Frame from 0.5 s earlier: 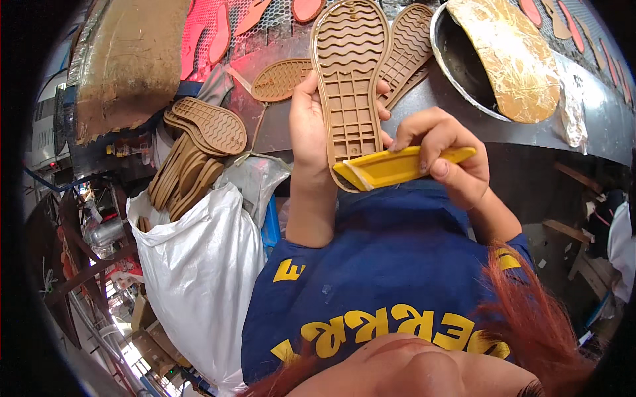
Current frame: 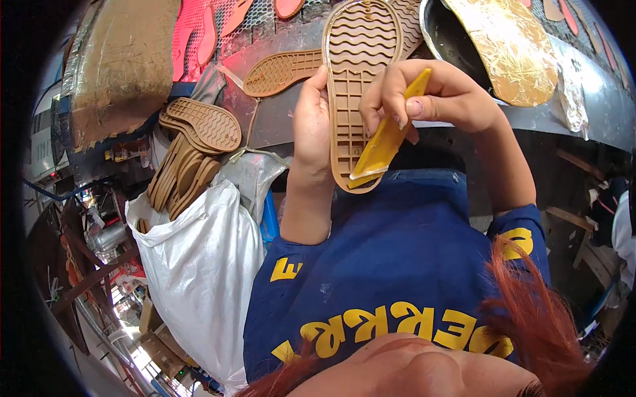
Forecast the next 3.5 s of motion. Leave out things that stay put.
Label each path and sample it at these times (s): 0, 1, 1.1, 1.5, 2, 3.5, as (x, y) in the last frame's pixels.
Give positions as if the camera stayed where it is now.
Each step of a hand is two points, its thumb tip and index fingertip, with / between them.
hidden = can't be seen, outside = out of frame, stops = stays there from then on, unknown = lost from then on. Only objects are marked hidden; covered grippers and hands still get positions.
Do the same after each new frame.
brown rubber shoe sole: (356, 91) (279, 94) (276, 98) (304, 104) (309, 113) (342, 89)
yellow glue brush: (388, 136) (452, 53) (468, 53) (419, 81) (394, 98) (307, 172)
left hand: (316, 67)/(366, 56) (299, 135)/(215, 80) (302, 139)/(216, 81) (352, 151)/(226, 99) (370, 165)/(253, 102) (283, 78)/(339, 49)
right hand: (408, 113)/(399, 122) (466, 56)/(460, 50) (480, 52)/(472, 47) (436, 143)/(451, 94) (400, 149)/(419, 105) (328, 250)/(335, 197)

